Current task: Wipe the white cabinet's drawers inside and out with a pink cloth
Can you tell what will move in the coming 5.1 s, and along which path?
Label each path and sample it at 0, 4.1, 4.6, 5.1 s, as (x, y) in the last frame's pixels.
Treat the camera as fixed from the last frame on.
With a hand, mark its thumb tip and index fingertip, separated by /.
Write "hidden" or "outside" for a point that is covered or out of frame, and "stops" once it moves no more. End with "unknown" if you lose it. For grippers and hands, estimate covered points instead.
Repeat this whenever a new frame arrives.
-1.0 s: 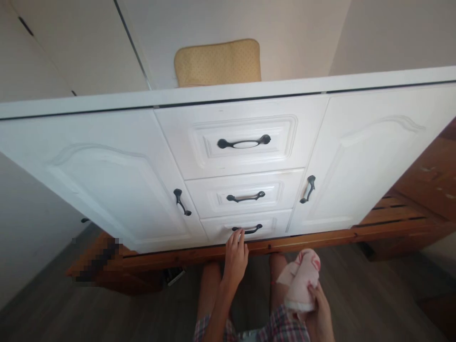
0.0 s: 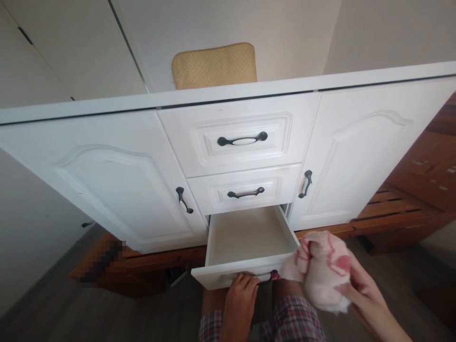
pink cloth: (322, 268) (253, 265) (244, 229) hidden
white drawer with black handle: (248, 272) (257, 288) stops
left hand: (250, 284)/(261, 284) (258, 317)/(263, 298) (257, 313)/(263, 297) (253, 313)/(262, 298)
right hand: (325, 265)/(319, 243) (257, 275)/(243, 262) (245, 231)/(238, 226) unknown

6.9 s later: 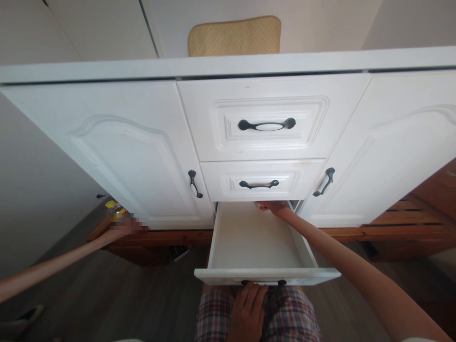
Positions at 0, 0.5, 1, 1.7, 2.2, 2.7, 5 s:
pink cloth: hidden hidden (268, 221) (281, 260) (297, 261) (291, 264) (228, 255)
white drawer with black handle: (265, 276) (265, 277) (264, 277) (261, 277) (261, 278) (261, 278) (255, 279)

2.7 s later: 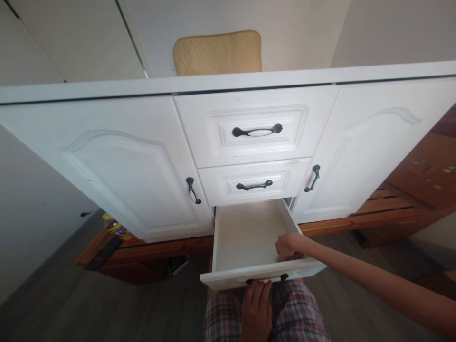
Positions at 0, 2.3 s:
pink cloth: (291, 257) (230, 257)
right hand: (282, 264)/(286, 262) (230, 263)/(226, 246)

